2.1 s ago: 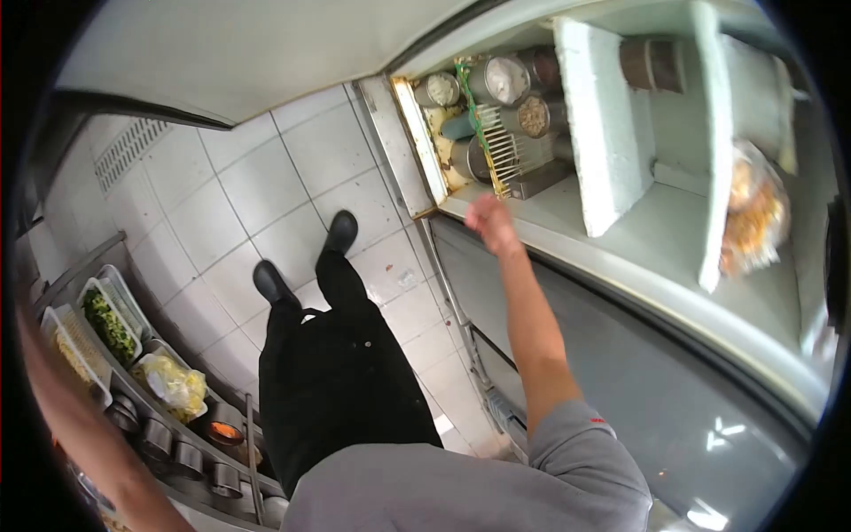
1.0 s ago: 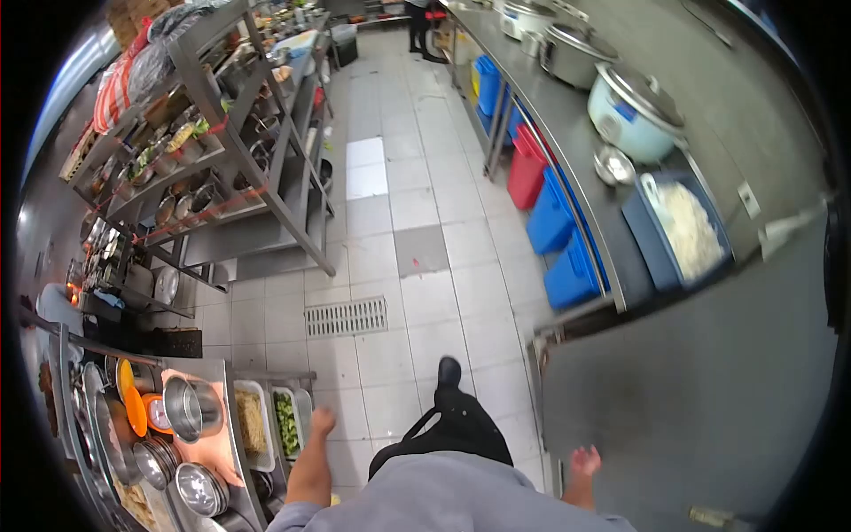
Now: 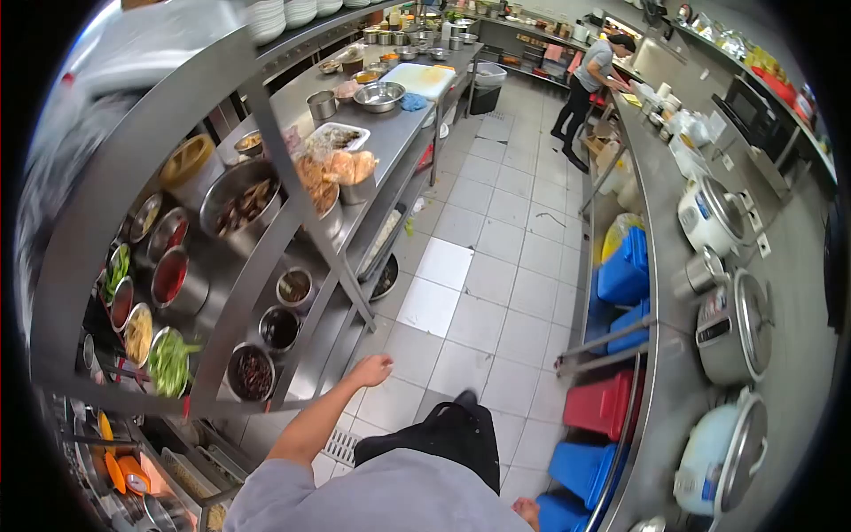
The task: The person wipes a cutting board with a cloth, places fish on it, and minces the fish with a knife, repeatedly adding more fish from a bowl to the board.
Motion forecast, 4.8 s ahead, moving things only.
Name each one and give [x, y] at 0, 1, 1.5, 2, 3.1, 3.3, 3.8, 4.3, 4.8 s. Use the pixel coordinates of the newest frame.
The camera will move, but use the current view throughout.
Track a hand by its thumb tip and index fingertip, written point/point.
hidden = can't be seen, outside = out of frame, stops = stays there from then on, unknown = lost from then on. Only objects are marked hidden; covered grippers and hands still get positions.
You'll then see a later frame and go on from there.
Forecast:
blue cloth: [414, 101] [414, 101] [443, 78] [422, 83] [403, 98] stops
steel bowl of fish slices: [346, 89] [346, 89] [346, 89] [346, 89] [346, 89] [346, 89] [346, 90] [348, 76] [389, 64]
left hand: [390, 370]/[389, 365] [431, 116]/[423, 109] [445, 81]/[438, 84] [427, 91]/[417, 89] [396, 110]/[386, 108] [370, 90]/[360, 89] [341, 104]/[342, 108] [339, 88]/[339, 91] [380, 76]/[382, 76]
right hand: [520, 494]/[519, 491] [523, 147]/[521, 147] [458, 81]/[453, 85] [428, 74]/[428, 74] [446, 69]/[443, 67] [443, 70]/[439, 67] [446, 73]/[441, 71] [465, 74]/[463, 72] [455, 73]/[452, 71]

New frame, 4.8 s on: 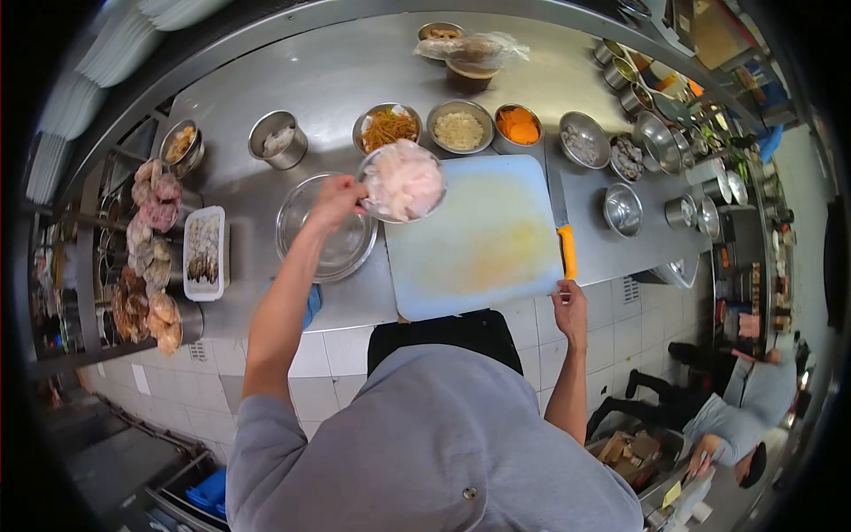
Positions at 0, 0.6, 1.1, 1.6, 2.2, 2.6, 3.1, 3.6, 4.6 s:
knife with orange handle: [561, 217] [559, 214] [558, 226] [567, 236] [569, 241] [556, 261] [539, 273] [536, 287] [532, 283]
piece of pale fish: hidden hidden hidden [376, 176] [504, 246] [505, 247] [506, 240] [504, 238] [509, 243]
left hand: [366, 187]/[362, 195] [394, 207]/[385, 198] [380, 196]/[382, 184] [375, 174]/[380, 169] [499, 279]/[510, 269] [498, 255]/[504, 236] [492, 240]/[495, 232] [498, 248]/[502, 239] [497, 249]/[498, 241]
right hand: [554, 293]/[560, 284] [562, 258]/[570, 242] [570, 262]/[576, 241] [571, 275]/[579, 256] [572, 276]/[578, 263] [577, 302]/[576, 299] [566, 318]/[568, 312] [565, 331]/[569, 322] [565, 327]/[565, 314]

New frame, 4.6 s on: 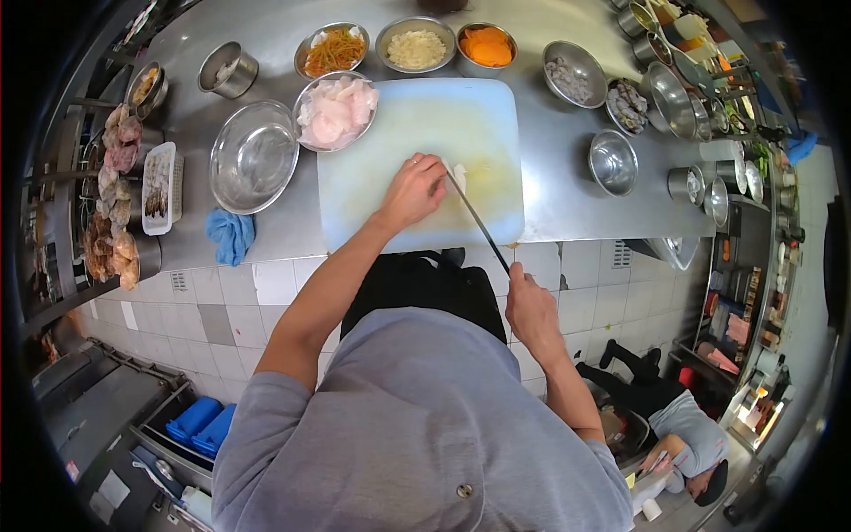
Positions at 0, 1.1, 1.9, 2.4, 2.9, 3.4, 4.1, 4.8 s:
knife with orange handle: [483, 229] [455, 195] [520, 228] [514, 222] [479, 224] [481, 246] [470, 236] [462, 233]
piece of pale fish: [456, 178] [452, 178] [458, 185] [445, 192] [442, 196] [438, 197] [432, 201] [439, 176]
left hand: [440, 183]/[442, 175] [436, 189]/[439, 181] [432, 196]/[445, 194] [437, 201]/[438, 186] [438, 204]/[437, 190] [442, 196]/[443, 191] [436, 198]/[437, 193] [431, 201]/[432, 196]
right hand: [512, 289]/[514, 273] [484, 253]/[487, 240] [521, 280]/[529, 280] [519, 277]/[527, 275] [501, 278]/[508, 275] [509, 303]/[514, 295] [502, 297]/[505, 289] [495, 294]/[500, 286]

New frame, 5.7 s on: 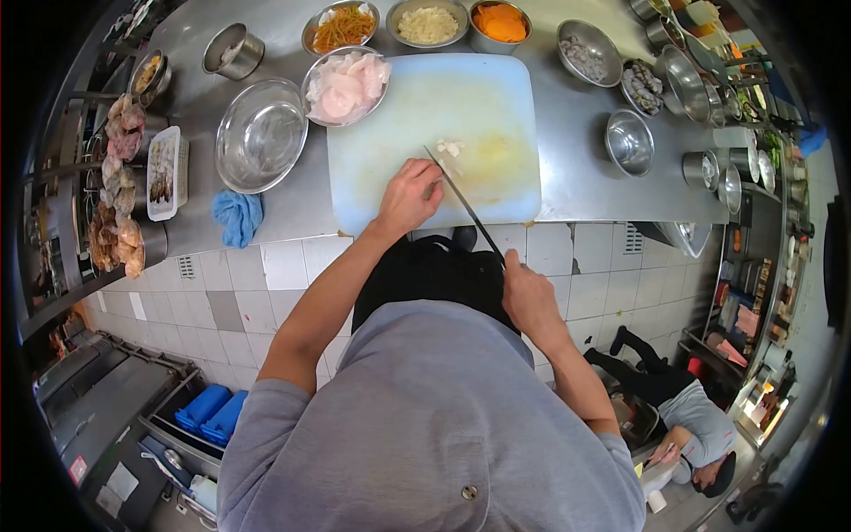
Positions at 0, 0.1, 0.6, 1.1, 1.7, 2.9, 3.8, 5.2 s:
knife with orange handle: [475, 217] [456, 193] [467, 212] [470, 182] [491, 196] [495, 177] [471, 223] [488, 207]
piece of pale fish: [449, 149] [450, 149] [449, 152] [458, 153] [469, 159] [498, 131] stops
left hand: [437, 183]/[439, 173] [438, 184]/[440, 173] [434, 186]/[435, 174] [423, 186]/[424, 169] [451, 188]/[476, 167] [354, 94]/[343, 85] [351, 106]/[349, 86] [374, 62]/[380, 61]
right hand: [500, 268]/[506, 255] [488, 250]/[491, 238] [497, 269]/[503, 255] [505, 250]/[507, 232] [523, 251]/[530, 226] [516, 239]/[519, 232] [515, 265]/[521, 266] [515, 258]/[523, 263]

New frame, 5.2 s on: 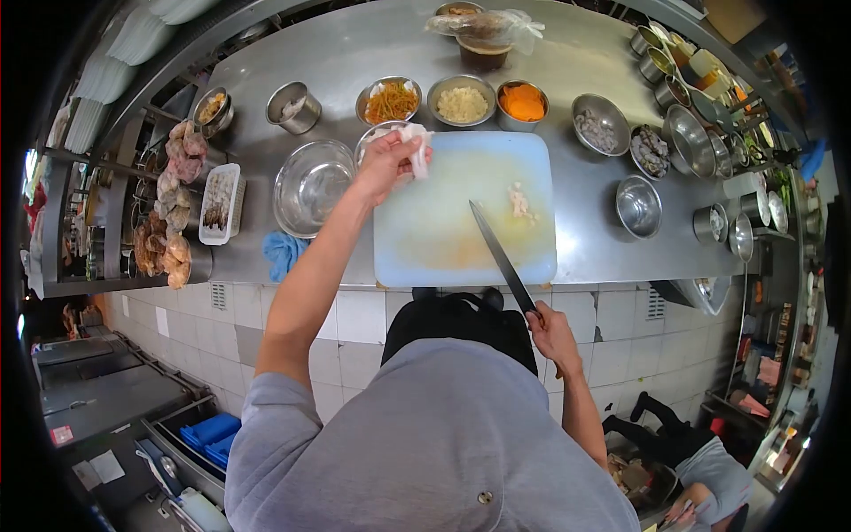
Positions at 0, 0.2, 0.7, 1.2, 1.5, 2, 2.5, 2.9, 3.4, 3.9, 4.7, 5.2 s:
knife with orange handle: [508, 269] [509, 268] [524, 268] [518, 265] [525, 248] [498, 261] [477, 235] [482, 230] [482, 255] [496, 227] [512, 258] [529, 253]
piece of pale fish: [418, 148] [443, 172] [477, 247] [477, 244] [470, 228] [466, 235] [462, 235] [466, 227] [468, 223] [467, 224] [479, 225] [483, 220]
left hand: [417, 139]/[422, 138] [437, 169]/[448, 161] [460, 261]/[470, 236] [469, 240]/[471, 229] [465, 222]/[465, 210] [463, 236]/[465, 223] [464, 239]/[468, 225] [459, 240]/[461, 227] [461, 241]/[464, 227] [447, 242]/[458, 224] [485, 231]/[479, 215] [489, 226]/[484, 208]
right hand: [530, 314]/[537, 319] [532, 313]/[539, 317] [542, 314]/[547, 318] [537, 312]/[542, 316] [541, 297]/[545, 296] [520, 309]/[525, 309] [499, 287]/[504, 280] [498, 281]/[505, 274] [501, 303]/[506, 294] [507, 277]/[514, 272] [526, 308]/[532, 302] [541, 307]/[547, 302]

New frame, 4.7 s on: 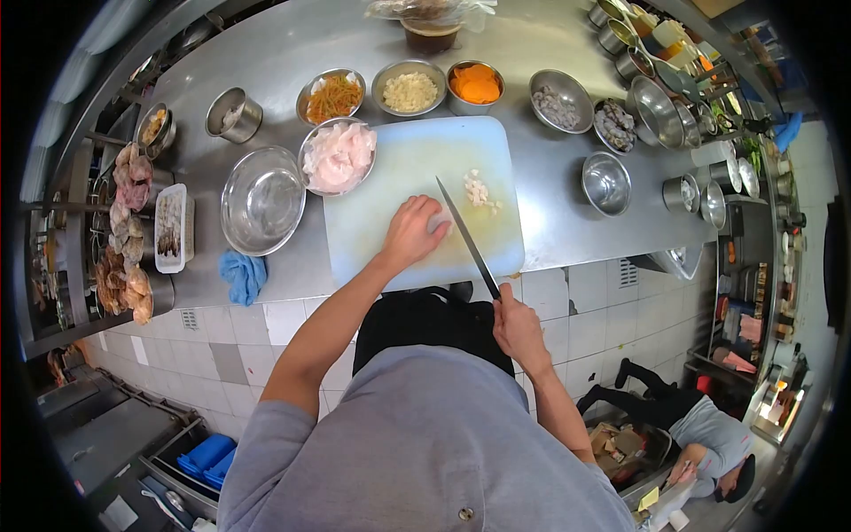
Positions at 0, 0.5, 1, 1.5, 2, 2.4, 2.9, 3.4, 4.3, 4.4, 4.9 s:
knife with orange handle: [476, 253] [494, 246] [480, 259] [459, 232] [476, 263] [474, 261] [466, 256] [473, 250] [467, 249] [458, 260] [459, 260]
piece of pale fish: [437, 221] [442, 215] [440, 224] [442, 224] [438, 228] [438, 227] [434, 234] [433, 227] [427, 230] [448, 234] [450, 231]
left hand: [445, 227]/[437, 211] [448, 221]/[441, 203] [445, 228]/[444, 218] [443, 227]/[444, 216] [442, 229]/[441, 220] [439, 228]/[440, 219] [436, 232]/[437, 224] [431, 234]/[429, 225] [423, 237]/[423, 228] stops
right hand: [497, 304]/[503, 297] [512, 301]/[518, 296] [507, 311]/[512, 303] [490, 292]/[491, 279] [505, 317]/[505, 295] [502, 309]/[504, 294] [494, 306]/[495, 291] [499, 302]/[504, 295] [497, 305]/[500, 293] [493, 309]/[496, 300] [488, 304]/[493, 293]

